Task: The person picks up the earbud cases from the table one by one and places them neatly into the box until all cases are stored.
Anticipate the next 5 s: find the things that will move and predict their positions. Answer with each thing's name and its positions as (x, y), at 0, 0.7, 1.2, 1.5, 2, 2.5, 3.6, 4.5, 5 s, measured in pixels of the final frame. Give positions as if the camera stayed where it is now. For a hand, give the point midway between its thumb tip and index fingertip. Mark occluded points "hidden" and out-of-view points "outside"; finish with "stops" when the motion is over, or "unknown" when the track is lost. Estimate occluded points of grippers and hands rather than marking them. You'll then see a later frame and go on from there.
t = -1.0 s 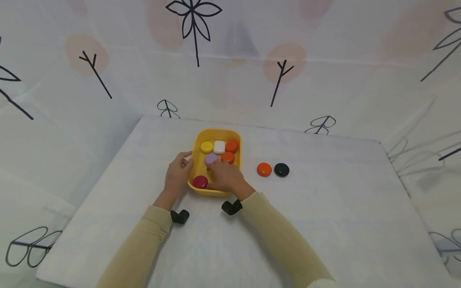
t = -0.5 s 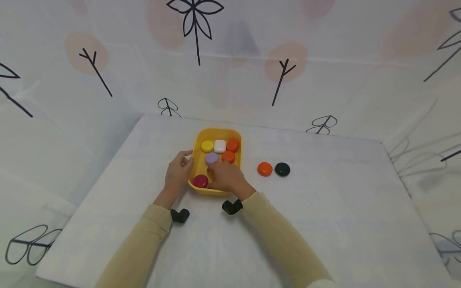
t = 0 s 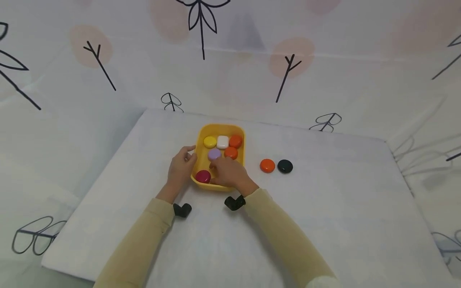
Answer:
magenta round earbud case: (203, 177) (203, 177) (202, 177) (203, 177) (208, 165) (220, 160) (253, 149) (290, 154) (301, 159)
right hand: (215, 176) (210, 176) (208, 177) (207, 177) (211, 167) (225, 161) (259, 150) (296, 155) (306, 159)

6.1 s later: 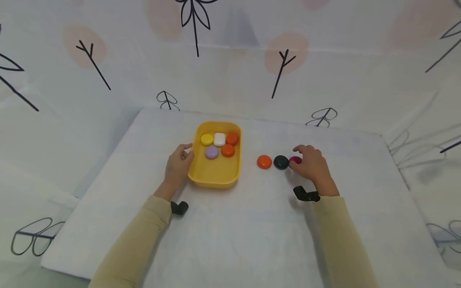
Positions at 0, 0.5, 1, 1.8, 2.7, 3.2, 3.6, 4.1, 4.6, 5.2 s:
right hand: (301, 157) (280, 148) (249, 148) (230, 153) (228, 148) (229, 149) (230, 151) (232, 152) (232, 153) (227, 153)

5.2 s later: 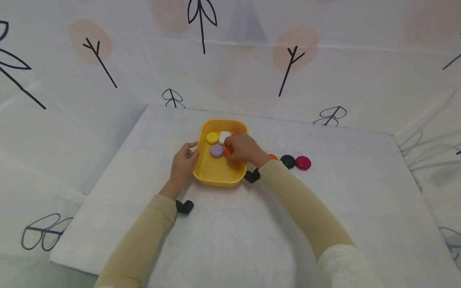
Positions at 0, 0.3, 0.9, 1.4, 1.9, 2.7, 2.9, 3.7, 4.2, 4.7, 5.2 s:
orange round earbud case: (229, 150) (230, 149) (234, 154) (244, 158) (258, 169) (269, 179) (269, 178) (267, 176) stops
right hand: (233, 152) (233, 153) (237, 157) (247, 160) (260, 172) (270, 184) (271, 183) (270, 180) (262, 172) (250, 163) (234, 154)

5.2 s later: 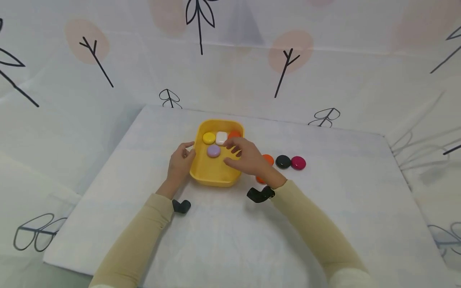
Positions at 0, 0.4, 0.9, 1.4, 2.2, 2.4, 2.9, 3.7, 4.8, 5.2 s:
right hand: (231, 153) (225, 151) (223, 149) (222, 147) (220, 152) (219, 152) (220, 153) (219, 154) stops

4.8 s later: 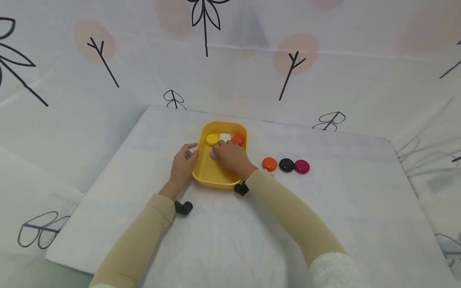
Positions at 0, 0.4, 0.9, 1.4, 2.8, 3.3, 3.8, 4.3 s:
lavender round earbud case: (215, 153) (215, 153) (215, 153) (216, 154) (241, 152) (253, 159) (263, 159) (271, 164)
right hand: (220, 155) (219, 155) (220, 155) (219, 154) (247, 155) (259, 161) (269, 161) (277, 165)

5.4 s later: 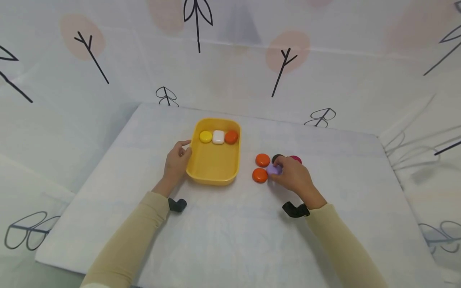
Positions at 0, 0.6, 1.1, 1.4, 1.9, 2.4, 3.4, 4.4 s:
right hand: (280, 173) (280, 174) (280, 174) (278, 171) (278, 159) (262, 150) (233, 140) (232, 137)

